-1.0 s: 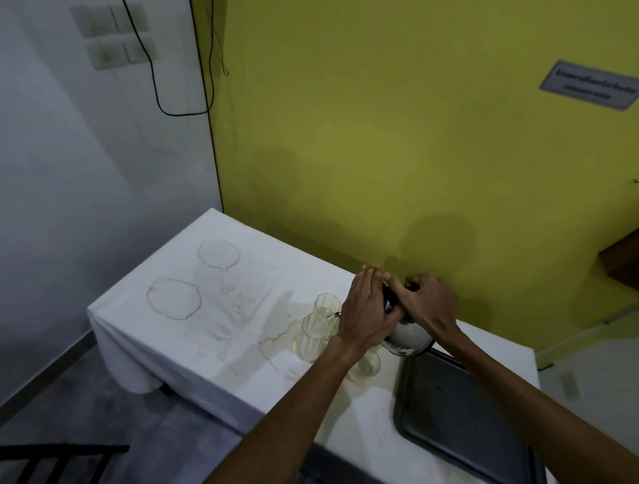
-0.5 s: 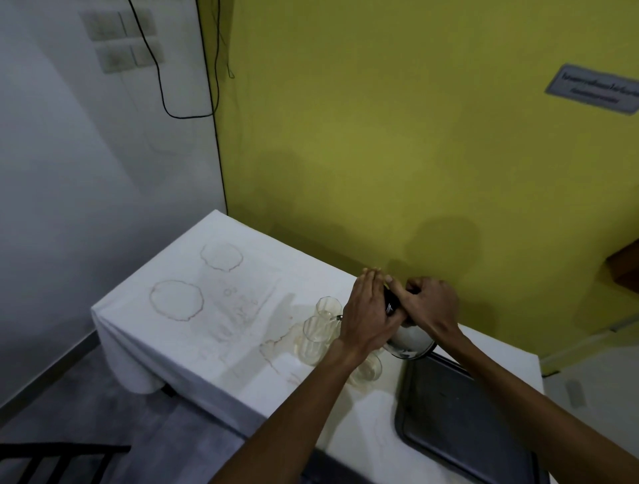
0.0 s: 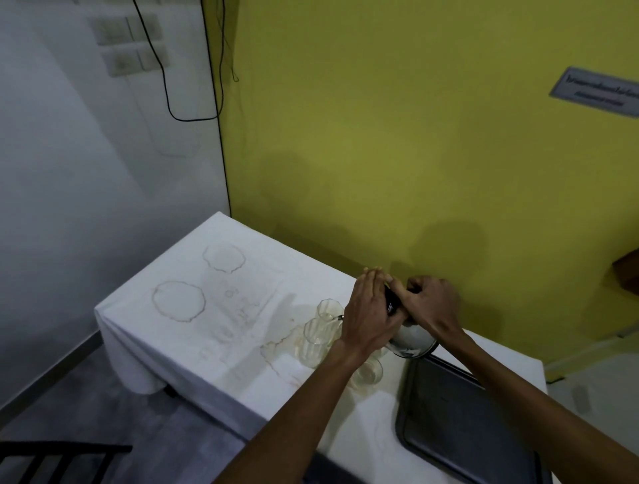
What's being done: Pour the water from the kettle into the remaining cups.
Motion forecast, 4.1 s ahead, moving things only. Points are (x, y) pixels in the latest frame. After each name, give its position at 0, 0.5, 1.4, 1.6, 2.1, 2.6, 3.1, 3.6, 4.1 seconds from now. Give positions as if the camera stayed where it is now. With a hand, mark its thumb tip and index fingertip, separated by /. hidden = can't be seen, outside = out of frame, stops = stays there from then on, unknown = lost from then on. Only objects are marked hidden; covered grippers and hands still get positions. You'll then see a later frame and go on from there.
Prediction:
steel gooseneck kettle with black handle: (405, 324) (408, 321) (404, 317) (403, 316) (400, 314) (395, 315) (398, 312) (396, 310) (393, 312)
left hand: (401, 301)/(380, 273) (405, 298)/(382, 272) (400, 294)/(378, 275) (400, 293)/(377, 272) (395, 292)/(374, 273) (390, 294)/(374, 279) (392, 291)/(376, 280) (389, 290)/(374, 280) (382, 293)/(368, 280)
right hand: (391, 275)/(417, 305) (392, 273)/(419, 300) (385, 273)/(415, 296) (384, 272)/(413, 295) (378, 272)/(412, 295) (374, 274)/(408, 295) (379, 274)/(410, 293) (373, 272)/(403, 292) (369, 279)/(401, 294)

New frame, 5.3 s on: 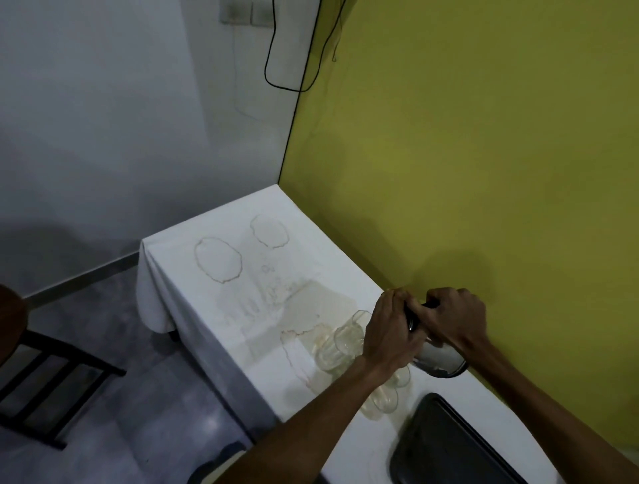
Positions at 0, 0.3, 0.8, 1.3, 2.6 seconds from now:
steel gooseneck kettle with black handle: (429, 342) (429, 342) (428, 343) (428, 368) (510, 472)
left hand: (425, 317)/(412, 304) (422, 317)/(410, 304) (420, 318)/(407, 309) (433, 342)/(421, 319) outside/(531, 469)
right hand: (411, 296)/(443, 320) (407, 294)/(440, 319) (404, 297)/(439, 318) (428, 313)/(448, 352) outside

